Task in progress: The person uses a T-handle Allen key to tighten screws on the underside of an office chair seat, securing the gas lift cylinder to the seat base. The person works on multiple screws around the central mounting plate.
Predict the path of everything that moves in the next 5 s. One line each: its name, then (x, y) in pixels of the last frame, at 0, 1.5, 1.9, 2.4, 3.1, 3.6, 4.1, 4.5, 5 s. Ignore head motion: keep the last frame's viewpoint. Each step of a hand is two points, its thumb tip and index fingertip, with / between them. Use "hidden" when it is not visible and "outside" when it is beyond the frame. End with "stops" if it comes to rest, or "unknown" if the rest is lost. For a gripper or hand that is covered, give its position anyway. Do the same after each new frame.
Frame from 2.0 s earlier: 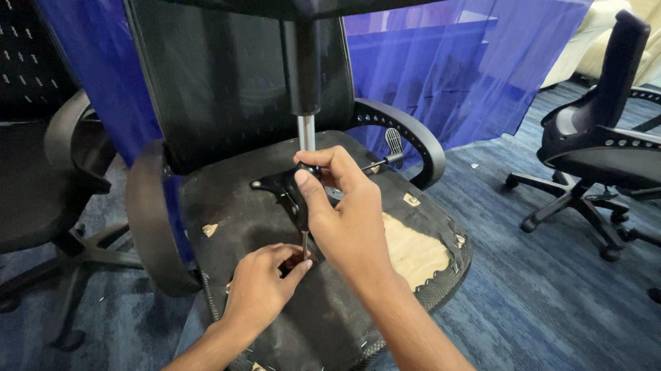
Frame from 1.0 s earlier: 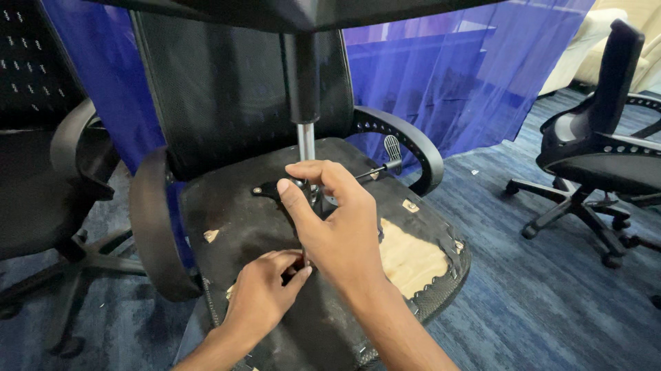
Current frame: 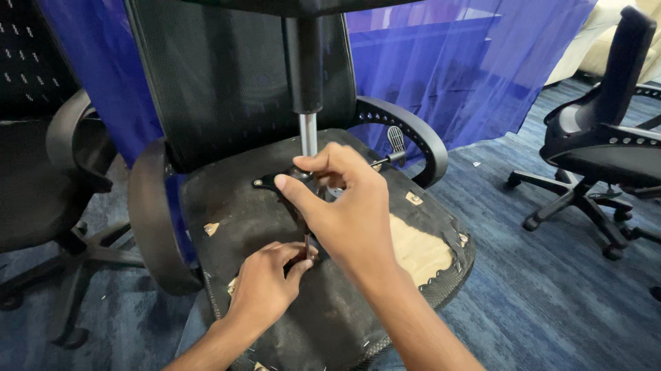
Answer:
right hand: (283, 183)/(298, 166) (295, 171)/(296, 159) (301, 176)/(297, 157) (303, 171)/(297, 157) (286, 176)/(302, 167) (282, 179)/(300, 171) (274, 189)/(287, 164) (282, 178)/(300, 169) (287, 179)/(309, 170)

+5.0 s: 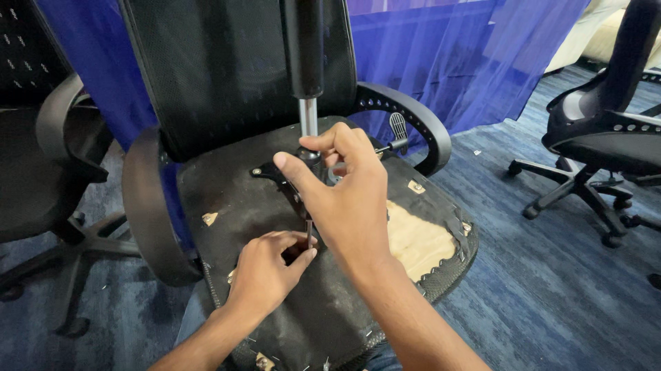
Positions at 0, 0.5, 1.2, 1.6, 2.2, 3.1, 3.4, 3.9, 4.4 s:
right hand: (286, 164)/(309, 154) (292, 156)/(302, 155) (291, 159)/(299, 157) (304, 154)/(303, 149) (288, 151)/(303, 145) (283, 149)/(299, 142) (294, 158)/(295, 147) (298, 155)/(296, 136) (291, 161)/(298, 146)

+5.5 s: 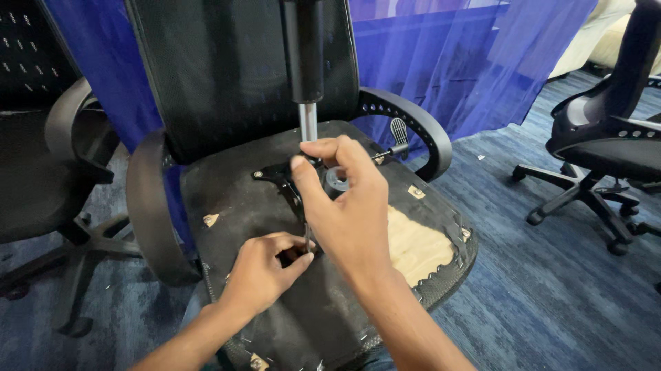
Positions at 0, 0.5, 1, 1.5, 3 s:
black-handled screwdriver (hex driver): (306, 203) (292, 200) (286, 201) (281, 202) (280, 202)
left hand: (308, 257)/(308, 245) (297, 256)/(294, 244) (295, 252)/(292, 247) (302, 249)/(294, 246) (299, 248)/(287, 248)
right hand: (297, 158)/(307, 149) (278, 164)/(287, 152) (273, 168)/(288, 150) (265, 173)/(269, 151) (256, 172)/(272, 154)

